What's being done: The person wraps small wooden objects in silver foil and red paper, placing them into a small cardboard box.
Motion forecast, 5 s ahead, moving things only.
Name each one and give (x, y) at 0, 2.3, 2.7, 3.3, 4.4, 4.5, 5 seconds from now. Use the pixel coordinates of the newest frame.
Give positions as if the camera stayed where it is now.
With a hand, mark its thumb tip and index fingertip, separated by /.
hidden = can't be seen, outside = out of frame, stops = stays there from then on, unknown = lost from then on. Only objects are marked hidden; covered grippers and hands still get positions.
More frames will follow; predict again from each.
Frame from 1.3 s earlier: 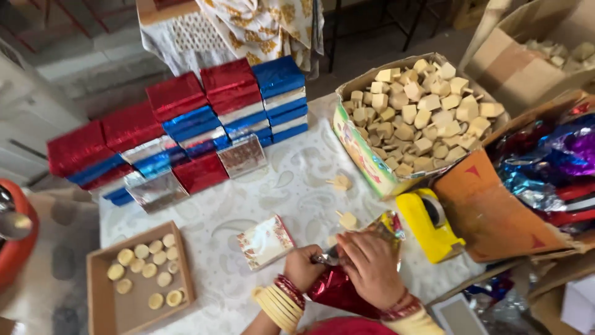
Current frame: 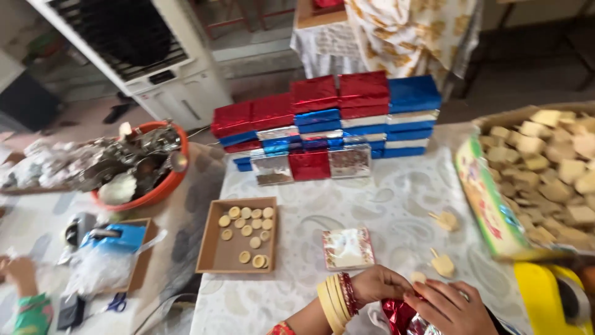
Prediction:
red and silver foil sheet: (407, 318) (396, 293) (408, 291) (410, 283) (369, 266) (362, 264) (377, 256)
small white floral box: (349, 248) (349, 248) (349, 248) (350, 241) (343, 236) (351, 242) (372, 257)
left hand: (404, 292)/(413, 291) (348, 256)/(347, 257) (351, 251)/(349, 255) (349, 253)/(338, 238) (336, 261)/(325, 219) (342, 268)/(334, 224) (354, 278)/(364, 238)

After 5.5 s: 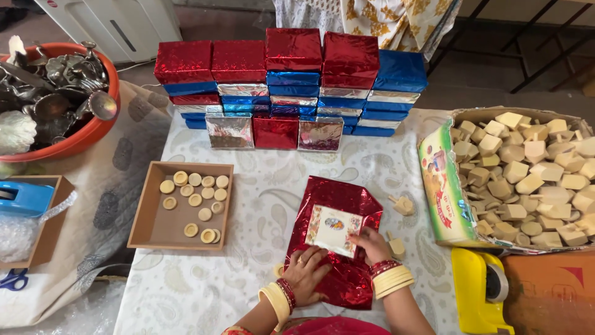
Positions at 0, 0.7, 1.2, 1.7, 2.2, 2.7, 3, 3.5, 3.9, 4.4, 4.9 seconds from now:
red and silver foil sheet: (335, 242) (329, 238) (331, 218) (334, 222) (336, 221) (323, 213) (326, 222) (322, 237) (335, 241) (327, 243) (323, 245)
left hand: (325, 301)/(328, 266) (312, 285)/(321, 272) (317, 256)/(320, 257) (297, 241)/(299, 235) (322, 270)/(330, 261) (322, 252)/(323, 253) (324, 259)/(325, 255) (322, 267)/(327, 253) (327, 253)/(336, 245) (301, 248)/(303, 246) (299, 261)/(299, 252)
right hand: (351, 237)/(351, 229) (356, 247)/(344, 233) (336, 274)/(337, 248) (341, 260)/(343, 257) (342, 256)/(343, 254) (342, 191)/(348, 172) (346, 198)/(349, 189) (334, 252)/(331, 250) (330, 267)/(330, 256) (328, 272)/(328, 259) (329, 271)/(327, 262)

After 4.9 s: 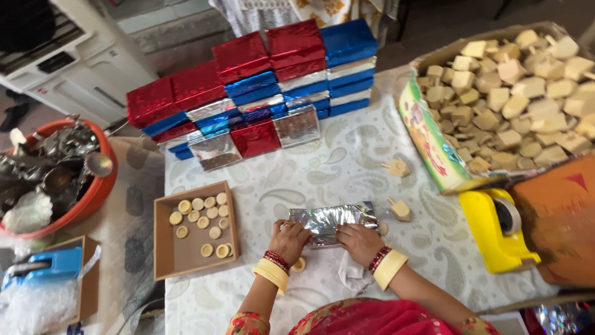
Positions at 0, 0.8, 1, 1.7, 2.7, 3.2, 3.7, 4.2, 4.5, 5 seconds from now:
red and silver foil sheet: (332, 222) (329, 220) (330, 221) (314, 216) (313, 214) (313, 213) (318, 216) stops
left hand: (309, 243)/(307, 235) (308, 244)/(316, 231) (327, 247)/(331, 236) (328, 238)/(324, 234) (323, 236)/(327, 227) (323, 230)/(326, 222) (324, 233)/(326, 223) (326, 230)/(321, 214) (325, 233)/(327, 221) (325, 234)/(331, 225)
right hand: (341, 244)/(337, 236) (340, 242)/(335, 233) (343, 242)/(336, 234) (434, 215)/(432, 208) (510, 244)/(517, 242) (518, 259)/(544, 254) (485, 267)/(487, 272) (333, 229)/(340, 220) (336, 225)/(346, 216) (338, 235)/(338, 227)

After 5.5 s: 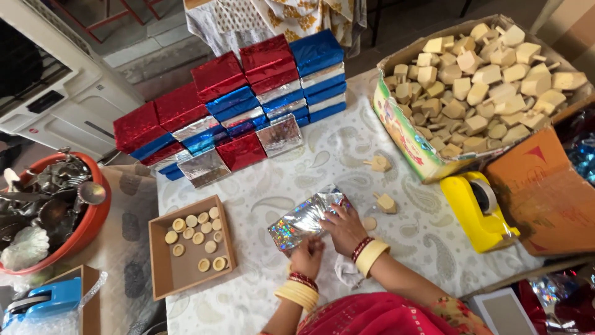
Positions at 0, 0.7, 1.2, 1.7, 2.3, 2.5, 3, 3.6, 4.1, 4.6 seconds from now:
red and silver foil sheet: (309, 219) (312, 236) (328, 242) (330, 251) (330, 246) (331, 245) (333, 246) (327, 249) stops
left hand: (319, 247)/(318, 244) (315, 238)/(311, 242) (326, 241)/(314, 231) (321, 240)/(315, 235) (321, 236)/(310, 227) (320, 237)/(310, 227) (320, 234)/(315, 230) (304, 247)/(298, 233) (307, 244)/(305, 241) (303, 248)/(305, 234)
right hand: (331, 234)/(322, 224) (326, 236)/(331, 225) (335, 230)/(336, 223) (331, 236)/(333, 222) (333, 227)/(333, 219) (355, 215)/(345, 209) (329, 237)/(326, 225) (329, 242)/(326, 234) stops

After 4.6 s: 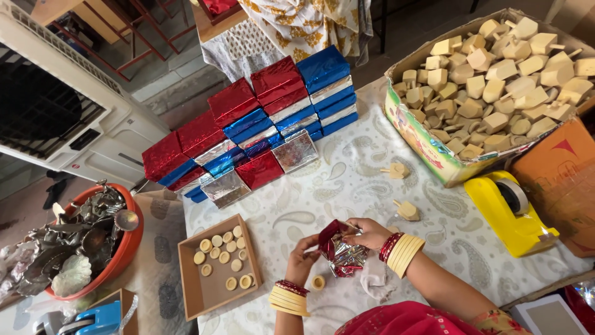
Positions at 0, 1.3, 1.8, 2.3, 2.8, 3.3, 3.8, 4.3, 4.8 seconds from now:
left hand: (318, 249)/(318, 235) (340, 254)/(334, 238) (339, 253)/(331, 236) (335, 247)/(329, 235) (335, 241)/(329, 232) (330, 245)/(325, 232) (336, 248)/(336, 237) (335, 252)/(340, 242) (335, 258)/(339, 251)
right hand: (344, 241)/(340, 232) (352, 245)/(342, 235) (356, 238)/(345, 222) (350, 237)/(345, 226) (343, 234)/(342, 227) (344, 236)/(342, 227) (348, 239)/(344, 232) (361, 247)/(348, 238) (364, 246)/(356, 245)

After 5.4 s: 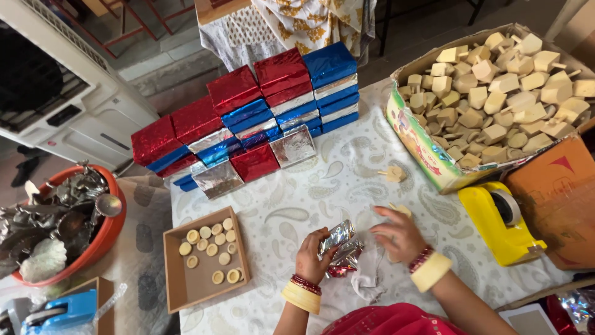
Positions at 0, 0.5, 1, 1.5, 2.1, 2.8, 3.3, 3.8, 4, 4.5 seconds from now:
red and silver foil sheet: (340, 247) (329, 236) (331, 237) (326, 234) (325, 234) (327, 230) (328, 229) (326, 236) (325, 230) (321, 217)
left hand: (333, 247)/(325, 233) (325, 237)/(318, 225) (324, 236)/(337, 220) (318, 235)/(316, 205) (321, 233)/(302, 207) (324, 235)/(309, 210) (320, 233)/(315, 211) (325, 235)/(313, 211) (325, 237)/(313, 211) (289, 239)/(273, 232)
right hand: (380, 237)/(376, 230) (537, 249)/(540, 240) (533, 241)/(537, 242) (530, 262)/(553, 256) (482, 258)/(484, 258) (329, 227)/(341, 219) (329, 227)/(341, 207) (333, 235)/(319, 211) (335, 232)/(320, 211) (347, 227)/(349, 219)

